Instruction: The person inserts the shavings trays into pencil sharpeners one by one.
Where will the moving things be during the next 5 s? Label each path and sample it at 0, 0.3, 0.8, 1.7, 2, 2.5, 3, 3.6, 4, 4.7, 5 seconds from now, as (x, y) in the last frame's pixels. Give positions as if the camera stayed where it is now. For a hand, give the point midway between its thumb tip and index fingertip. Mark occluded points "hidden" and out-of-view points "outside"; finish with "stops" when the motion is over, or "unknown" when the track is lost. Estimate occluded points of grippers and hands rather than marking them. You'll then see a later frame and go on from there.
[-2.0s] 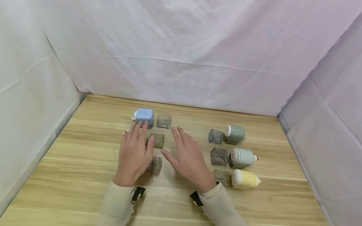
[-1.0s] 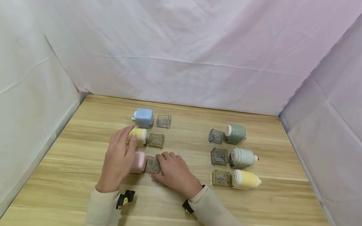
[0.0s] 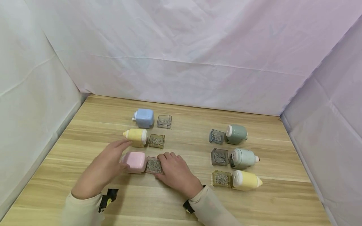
clear pinkish shavings tray: (154, 165) (154, 165) (154, 166) (149, 165) (148, 165) (148, 165) (148, 165) (146, 166) stops
left hand: (128, 154) (129, 160) (130, 162) (128, 162) (128, 161) (128, 161) (129, 161) (129, 160) (128, 161) (130, 163) (131, 158)
right hand: (156, 167) (156, 167) (156, 167) (146, 166) (146, 166) (153, 162) (152, 172) (148, 171) (146, 171) (148, 172) (151, 165)

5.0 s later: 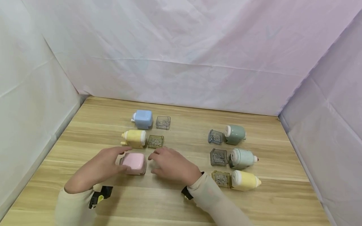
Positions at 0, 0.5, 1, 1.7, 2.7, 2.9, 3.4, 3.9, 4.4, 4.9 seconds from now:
clear yellow shavings tray: (156, 142) (156, 142) (156, 142) (156, 142) (152, 143) (150, 143) (148, 142) stops
left hand: (130, 159) (127, 140) (129, 132) (131, 133) (130, 139) stops
right hand: (150, 166) (152, 143) (155, 136) (160, 142) (155, 143) (153, 143) (148, 143) (148, 141) (150, 149) (150, 149)

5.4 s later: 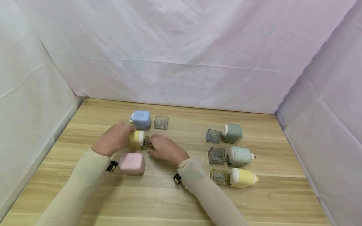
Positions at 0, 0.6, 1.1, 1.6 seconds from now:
left hand: (129, 137) (128, 138) (128, 138) (137, 133)
right hand: (147, 149) (144, 149) (145, 151) (154, 133)

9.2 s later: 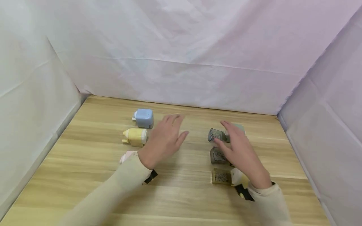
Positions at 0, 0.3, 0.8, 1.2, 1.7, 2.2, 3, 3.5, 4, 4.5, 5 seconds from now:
clear yellow shavings tray: (221, 176) (221, 176) (221, 176) (222, 177) (223, 178) (223, 178) (225, 177) (227, 178) stops
left hand: (185, 124) (203, 142) (218, 172) (221, 179) (219, 181) (219, 181) (223, 179) (227, 180) (231, 180) (229, 174) (224, 189)
right hand: (219, 131) (240, 143) (247, 160) (248, 166) (250, 169) (246, 179) stops

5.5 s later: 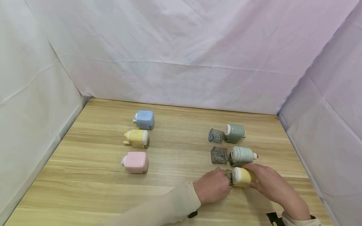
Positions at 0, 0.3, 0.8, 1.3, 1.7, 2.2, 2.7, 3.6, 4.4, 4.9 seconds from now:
clear gray shavings tray: (219, 155) (219, 155) (219, 155) (219, 155) (219, 155) (220, 155) (220, 156) (222, 156) (227, 156) (226, 156)
left hand: (227, 190) (229, 190) (232, 191) (225, 181) (222, 163) (220, 154) (218, 155) (220, 155) (227, 156) (226, 153)
right hand: (246, 179) (246, 179) (246, 179) (246, 177) (250, 158) (249, 148) (249, 150) (244, 156) stops

